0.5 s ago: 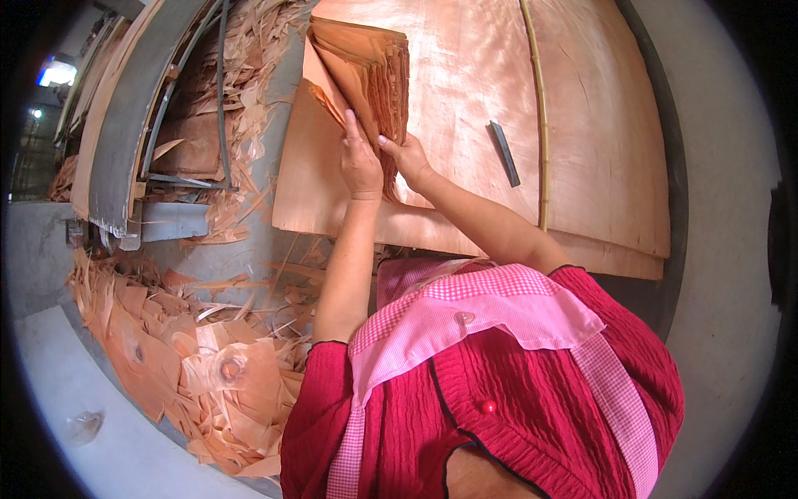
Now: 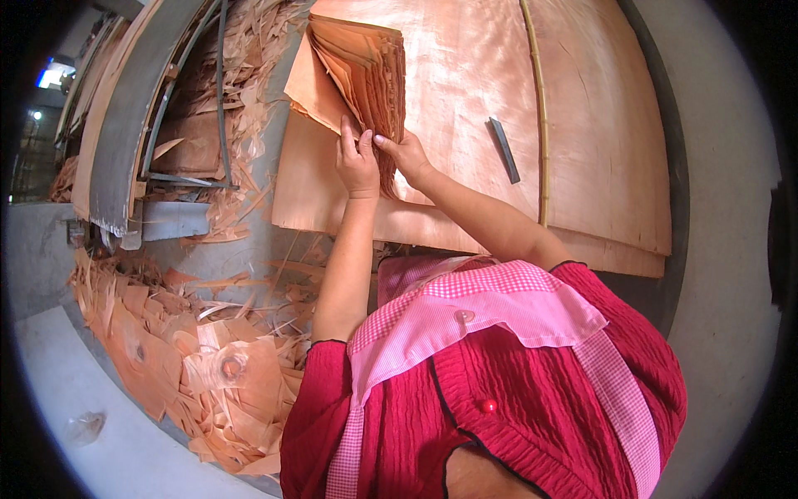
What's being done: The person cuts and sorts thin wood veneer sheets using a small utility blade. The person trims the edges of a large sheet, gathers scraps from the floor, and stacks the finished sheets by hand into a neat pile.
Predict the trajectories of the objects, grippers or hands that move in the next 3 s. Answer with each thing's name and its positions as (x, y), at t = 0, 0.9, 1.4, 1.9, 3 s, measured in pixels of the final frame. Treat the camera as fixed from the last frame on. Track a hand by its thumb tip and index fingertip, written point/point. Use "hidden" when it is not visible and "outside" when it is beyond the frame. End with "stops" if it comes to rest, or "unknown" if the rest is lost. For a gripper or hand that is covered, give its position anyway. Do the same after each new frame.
left hand: (369, 130)/(345, 116) (354, 138)/(339, 120) (356, 134)/(336, 118) (358, 133)/(341, 114) (364, 131)/(341, 116)

